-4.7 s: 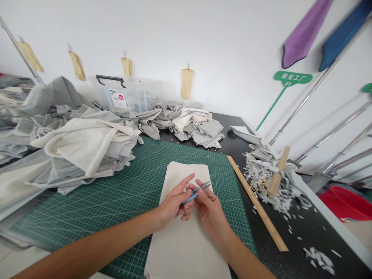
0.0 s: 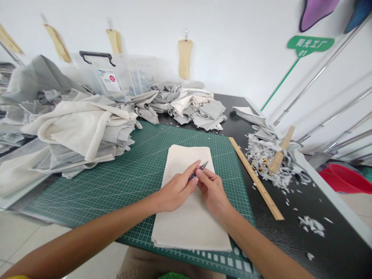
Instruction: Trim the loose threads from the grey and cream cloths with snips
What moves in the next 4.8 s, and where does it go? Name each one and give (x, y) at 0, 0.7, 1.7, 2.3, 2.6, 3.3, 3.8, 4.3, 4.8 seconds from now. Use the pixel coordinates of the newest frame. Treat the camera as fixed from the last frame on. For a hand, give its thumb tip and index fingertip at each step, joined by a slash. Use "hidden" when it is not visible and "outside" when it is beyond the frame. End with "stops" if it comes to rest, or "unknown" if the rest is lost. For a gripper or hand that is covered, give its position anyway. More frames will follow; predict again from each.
left hand: (198, 179)/(201, 161) (197, 178)/(200, 161) (193, 167)/(199, 160) (197, 173)/(200, 164) (197, 173)/(200, 163) (198, 174)/(200, 162) (199, 173)/(202, 166) (193, 166)/(203, 166) (199, 176)/(202, 166)

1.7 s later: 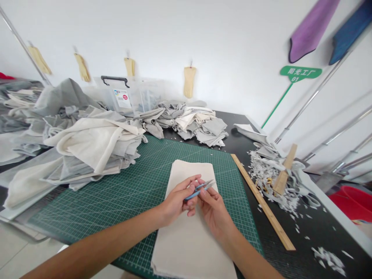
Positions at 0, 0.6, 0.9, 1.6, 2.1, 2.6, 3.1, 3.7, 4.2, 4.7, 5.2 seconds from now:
left hand: (198, 185)/(203, 177) (201, 191)/(204, 181) (201, 191)/(203, 180) (202, 192)/(203, 180) (203, 191)/(206, 183) (197, 184)/(207, 184) (203, 195)/(205, 183) stops

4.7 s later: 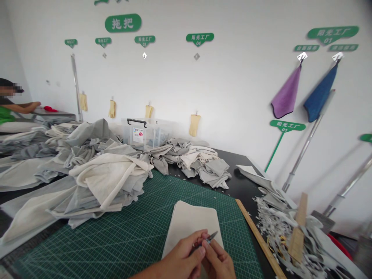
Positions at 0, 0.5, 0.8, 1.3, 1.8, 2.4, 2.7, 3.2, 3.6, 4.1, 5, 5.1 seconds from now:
blue thread snips: (206, 240) (206, 238) (206, 238) (206, 238) (206, 241) (203, 244) (206, 241) (206, 240) (206, 239) (206, 240) (202, 228) (199, 214)
left hand: (206, 246)/(209, 234) (207, 245)/(209, 233) (207, 245)/(209, 233) (207, 245)/(209, 233) (208, 246)/(210, 237) (200, 232)/(211, 235) (202, 236)/(209, 234) (206, 242)/(209, 234) (205, 241)/(210, 237) (207, 244)/(210, 237) (201, 229)/(204, 224) (198, 218)/(201, 216)
right hand: (204, 243)/(201, 233) (205, 243)/(202, 234) (204, 242)/(201, 234) (205, 243)/(201, 234) (205, 243)/(202, 235) (204, 245)/(202, 234) (204, 243)/(200, 234) (204, 243)/(201, 234) (203, 243)/(199, 233) (204, 245)/(200, 234) (200, 228)/(196, 225) (197, 216)/(192, 218)

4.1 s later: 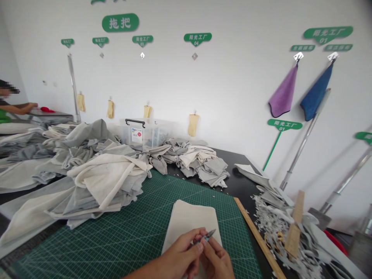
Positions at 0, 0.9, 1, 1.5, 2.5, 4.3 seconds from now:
blue thread snips: (205, 237) (200, 225) (197, 213) outside (118, 252) (110, 251)
flat stack of cream cloths: (192, 246) (192, 246) (192, 246) (192, 246) (189, 278) hidden
left hand: (205, 241)/(208, 234) (199, 226)/(202, 222) (196, 216)/(200, 214) outside/(205, 268) (114, 262)/(124, 237) (104, 257)/(120, 238)
right hand: (203, 242)/(199, 232) (198, 226)/(194, 223) (195, 214)/(190, 216) outside/(196, 272) (202, 231)/(214, 215) unknown

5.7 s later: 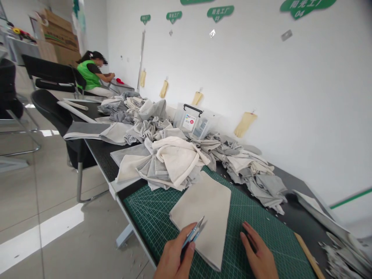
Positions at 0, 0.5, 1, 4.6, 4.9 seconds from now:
blue thread snips: (194, 233) (204, 241) (287, 249) (259, 233) outside
grey cloth: hidden hidden hidden (252, 124) (329, 215)
left hand: (194, 242)/(194, 225) (208, 248)/(207, 237) (284, 255)/(290, 257) (260, 243)/(261, 239) outside
right hand: (242, 234)/(242, 224) (253, 247)/(250, 234) (264, 250)/(258, 237) (270, 119)/(268, 122) (347, 190)/(329, 179)

